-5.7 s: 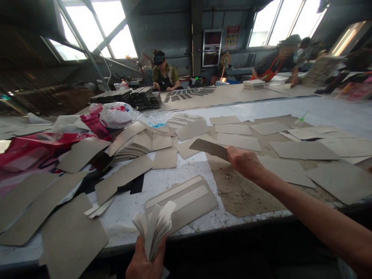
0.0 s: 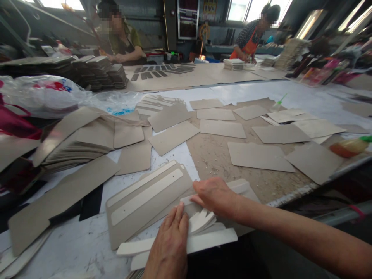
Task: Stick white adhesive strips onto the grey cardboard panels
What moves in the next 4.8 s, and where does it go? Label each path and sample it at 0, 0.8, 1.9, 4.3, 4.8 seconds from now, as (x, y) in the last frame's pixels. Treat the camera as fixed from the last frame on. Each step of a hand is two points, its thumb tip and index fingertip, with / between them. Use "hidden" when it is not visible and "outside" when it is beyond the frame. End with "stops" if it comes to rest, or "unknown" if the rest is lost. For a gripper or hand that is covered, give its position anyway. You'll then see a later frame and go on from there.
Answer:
right hand: (195, 198)/(199, 193) (197, 198)/(199, 196) (221, 190)/(224, 189) (238, 183)/(246, 181) (259, 183)/(251, 182)

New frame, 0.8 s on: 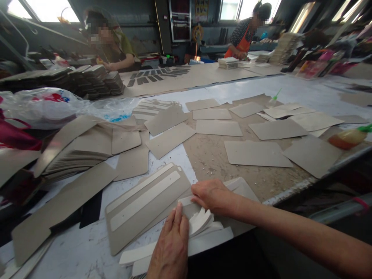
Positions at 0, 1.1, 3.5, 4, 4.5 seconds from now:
bundle of white strips: (183, 240) (184, 236) hidden hidden (177, 234)
left hand: (172, 244)/(186, 218) (171, 240)/(186, 226) unknown
right hand: (193, 199)/(196, 197) (217, 189)/(221, 189) (235, 182)/(243, 179) (255, 180)/(248, 179) (261, 197)/(245, 192)

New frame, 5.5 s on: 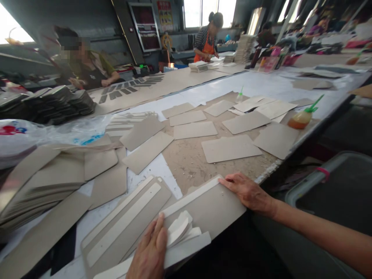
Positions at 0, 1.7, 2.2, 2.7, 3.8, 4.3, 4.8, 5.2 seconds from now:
bundle of white strips: (169, 248) hidden hidden hidden outside outside outside outside
white adhesive strip: hidden hidden hidden hidden hidden hidden outside (206, 263)
right hand: (233, 188)/(219, 180) (232, 187)/(221, 179) (220, 179)/(217, 177) (220, 179)/(217, 178) (197, 221)/(194, 220) outside outside (196, 243)/(201, 253)

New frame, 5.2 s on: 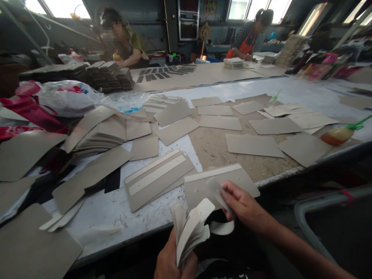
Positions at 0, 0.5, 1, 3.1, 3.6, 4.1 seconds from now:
bundle of white strips: (185, 232) (194, 226) (196, 225) hidden hidden (208, 218)
white adhesive strip: (224, 209) (218, 188) (217, 188) (210, 190) (211, 187) (212, 186)
right hand: (219, 194)/(219, 204) (204, 188)/(202, 186) (201, 187)/(202, 186) (242, 174)/(243, 174) (242, 175)/(242, 174) (241, 173)/(242, 168)

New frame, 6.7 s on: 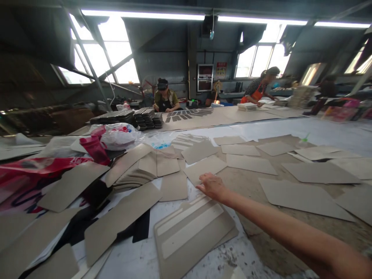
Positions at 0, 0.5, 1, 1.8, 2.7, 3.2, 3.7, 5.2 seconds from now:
bundle of white strips: hidden hidden outside outside outside outside (227, 277) (233, 275)
grey cardboard panel: (205, 169) (211, 163) (286, 231) outside stops
white adhesive strip: hidden hidden hidden outside outside (279, 246) (271, 241) (281, 249)
right hand: (198, 186)/(202, 182) (215, 172)/(212, 172) (291, 242)/(291, 249) outside (356, 253)/(346, 263) (249, 236)/(244, 236) (243, 235)/(241, 233) (260, 239)/(264, 237)

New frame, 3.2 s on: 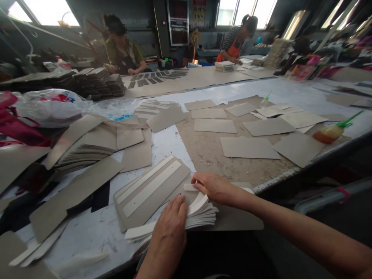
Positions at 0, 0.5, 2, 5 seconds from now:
bundle of white strips: (177, 222) (178, 217) (183, 215) hidden
white adhesive strip: (218, 188) (215, 186) (223, 189) (219, 178)
right hand: (197, 186)/(194, 187) (193, 187)/(193, 185) (207, 186)/(211, 184) (254, 175)/(259, 177)

